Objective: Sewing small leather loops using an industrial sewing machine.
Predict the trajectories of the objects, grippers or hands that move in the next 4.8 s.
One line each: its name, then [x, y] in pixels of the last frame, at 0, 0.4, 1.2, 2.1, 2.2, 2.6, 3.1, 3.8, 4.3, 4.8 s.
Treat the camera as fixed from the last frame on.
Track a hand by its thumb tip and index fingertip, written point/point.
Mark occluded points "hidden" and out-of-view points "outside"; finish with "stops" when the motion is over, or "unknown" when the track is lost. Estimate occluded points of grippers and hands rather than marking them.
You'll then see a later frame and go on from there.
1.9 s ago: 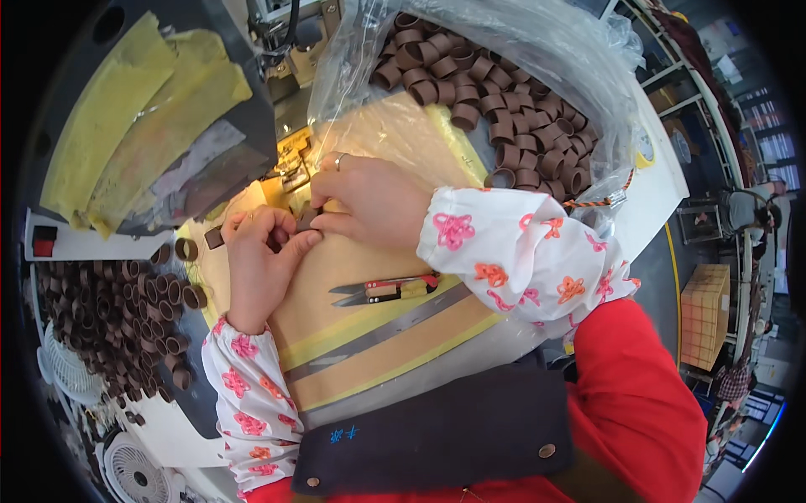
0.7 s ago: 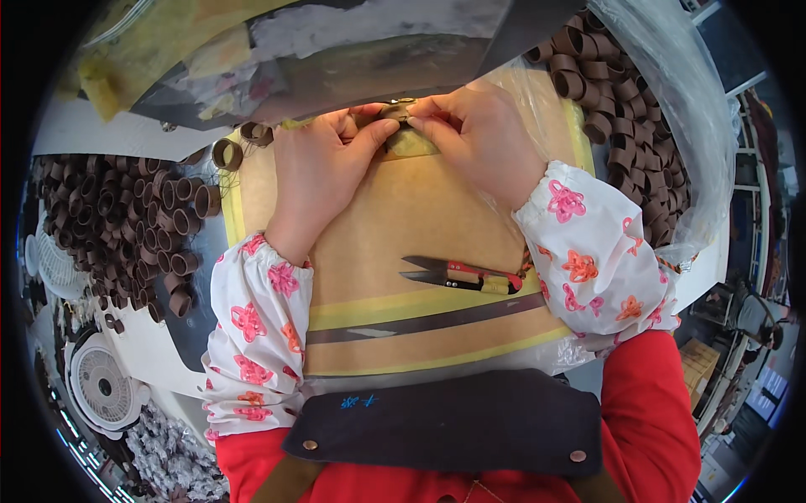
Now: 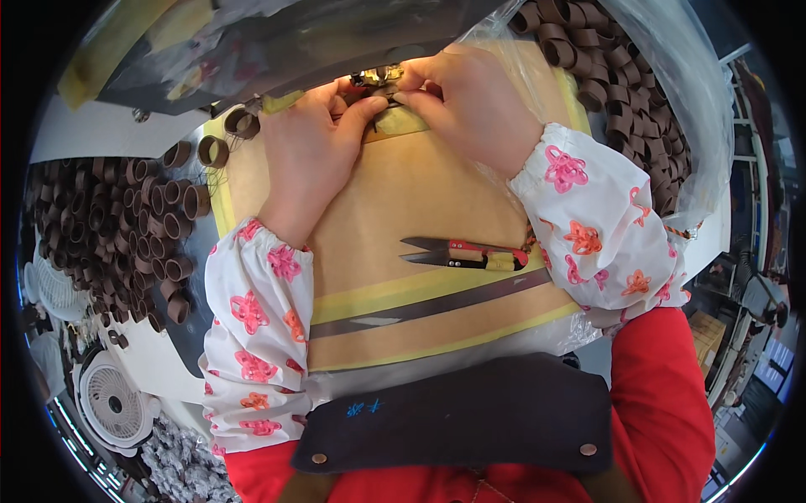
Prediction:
small brown leather loop: [384, 97] [380, 96] [263, 130] stops
small brown leather loop: hidden hidden hidden hidden hidden [401, 103] [384, 117] [388, 110] [384, 99] [385, 96]
left hand: [377, 102]/[352, 94] [369, 102]/[349, 96] [257, 171]/[248, 191] [362, 106]/[357, 91] [365, 106]/[357, 95] [399, 131]/[380, 115] [369, 129]/[368, 119] [383, 123]/[369, 105] [385, 99]/[361, 97] [383, 99]/[361, 94]
right hand: [401, 95]/[410, 86] [397, 98]/[407, 91] [496, 88]/[509, 73] [603, 90]/[602, 80] [598, 80]/[595, 64] [416, 98]/[423, 87] [403, 128]/[400, 109] [418, 118]/[409, 104] [400, 93]/[400, 88] [402, 94]/[412, 83]

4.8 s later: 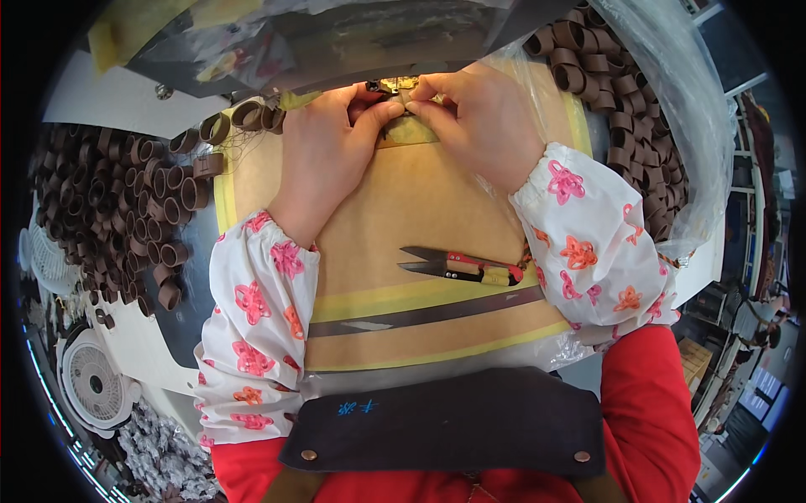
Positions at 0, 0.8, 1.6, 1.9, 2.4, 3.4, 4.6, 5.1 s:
small brown leather loop: [398, 103] [398, 105] [396, 136] [409, 135] [397, 103] [400, 106] [236, 155] [236, 155]
left hand: [395, 106]/[374, 99] [388, 108]/[369, 104] [394, 141]/[385, 145] [380, 128]/[368, 134] [387, 114]/[371, 103] [391, 107]/[371, 100] [342, 134]/[337, 100] [370, 107]/[360, 99]
right hand: [416, 103]/[425, 94] [414, 104]/[421, 96] [399, 157]/[392, 146] [418, 148]/[407, 134] [422, 107]/[424, 100] [416, 102]/[425, 93] [577, 77]/[583, 67] [425, 112]/[418, 102]

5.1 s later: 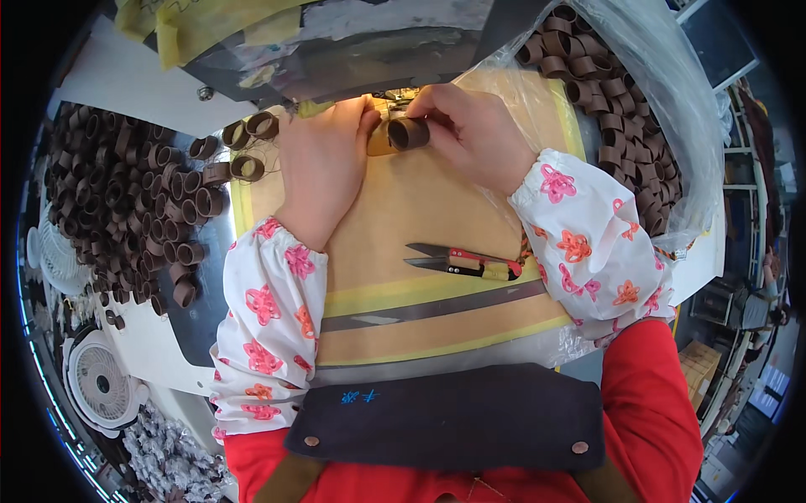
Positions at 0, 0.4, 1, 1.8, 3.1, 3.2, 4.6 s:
small brown leather loop: [408, 133] [413, 131] [399, 124] [402, 112] [401, 155] [402, 154] [403, 114]
left hand: [377, 117]/[367, 110] [385, 138]/[384, 125] [394, 139]/[382, 129] [396, 119]/[375, 114] [401, 162]/[375, 149] [403, 171]/[377, 158] [395, 123]/[376, 114]
right hand: [427, 121]/[420, 112] [432, 117]/[420, 108] [424, 135]/[419, 121] [419, 112]/[424, 104] [421, 152]/[434, 137] [425, 158]/[437, 142] [426, 115]/[419, 103]

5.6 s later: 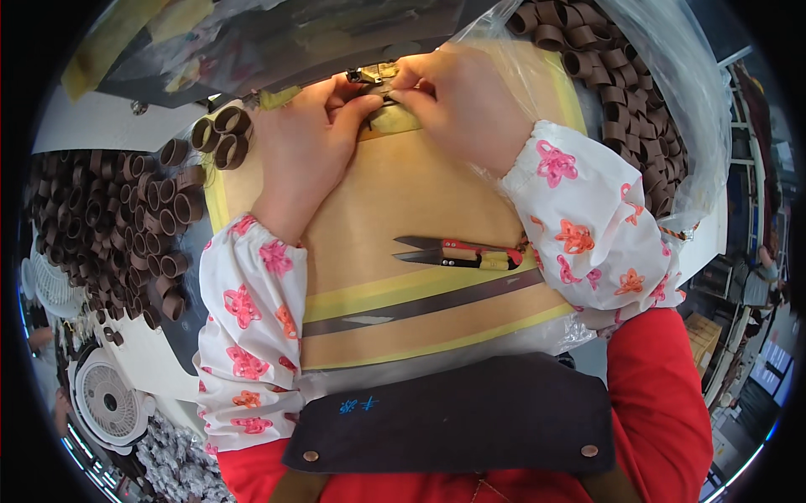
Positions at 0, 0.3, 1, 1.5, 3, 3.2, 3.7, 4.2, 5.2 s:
small brown leather loop: [380, 94] [373, 94] [224, 166] stops
small brown leather loop: hidden hidden hidden [472, 51] [381, 93] [382, 95] [381, 98] [387, 104] [383, 93]
left hand: [374, 96]/[356, 91] [370, 98]/[348, 96] [244, 169]/[234, 184] [353, 114]/[335, 85] [376, 104]/[358, 97] [373, 105]/[357, 96] [365, 112]/[349, 103] [385, 119]/[365, 105] [373, 100]/[358, 96]
right hand: [400, 92]/[406, 85] [399, 94]/[407, 87] [499, 56]/[503, 45] [492, 44]/[488, 33] [404, 88]/[405, 80] [402, 93]/[403, 84] [399, 101]/[402, 88] [409, 109]/[407, 92] [401, 94]/[408, 86]

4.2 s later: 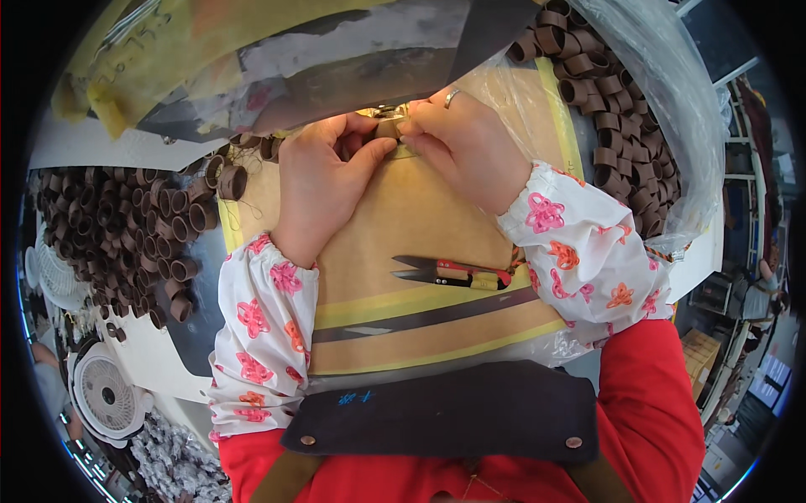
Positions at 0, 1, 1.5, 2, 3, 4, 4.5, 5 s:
small brown leather loop: [389, 130] [386, 119] [376, 121] [380, 118] [385, 146] [385, 120] [384, 119] [378, 117]
left hand: [387, 144]/[369, 129] [377, 125]/[362, 120] [368, 126]/[354, 121] [377, 130]/[355, 123] [377, 161]/[372, 147] [375, 125]/[355, 120] [371, 125]/[355, 118] [374, 125]/[340, 135]
right hand: [410, 135]/[408, 120] [403, 120]/[410, 112] [391, 124]/[402, 117] [399, 127]/[408, 114] [410, 154]/[397, 142] [402, 118]/[408, 110] [399, 120]/[411, 112] [396, 123]/[410, 112]

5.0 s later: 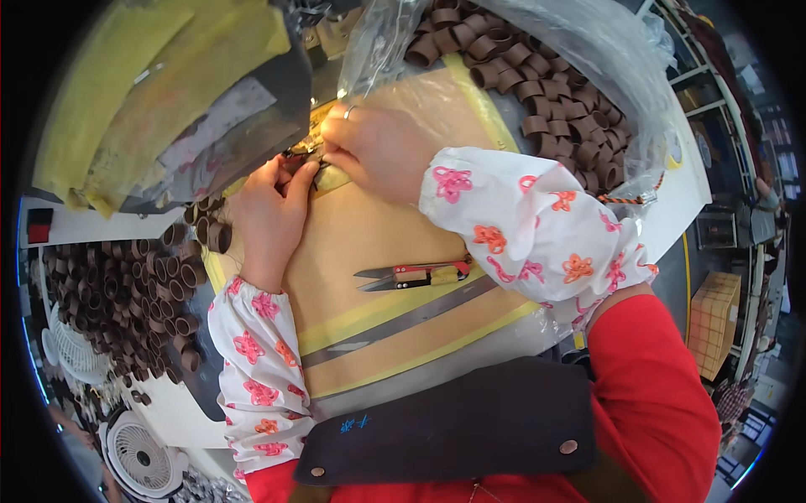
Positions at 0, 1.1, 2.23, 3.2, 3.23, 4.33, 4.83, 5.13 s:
small brown leather loop: hidden [342, 156] [331, 168] [321, 159] [320, 159] [321, 157] [318, 155] [338, 202]
left hand: [313, 164]/[289, 180] [299, 172]/[288, 159] [315, 180]/[311, 177] [318, 167]/[302, 161] [318, 166]/[302, 161] [313, 164]/[302, 163] [315, 170]/[297, 177] [343, 214]/[322, 211]
right hand: [331, 158]/[340, 144] [358, 149]/[361, 144] [338, 178]/[326, 155] [340, 155]/[344, 149] [339, 155]/[343, 149] [333, 153]/[338, 146] [333, 159]/[337, 150] [348, 186]/[349, 174]

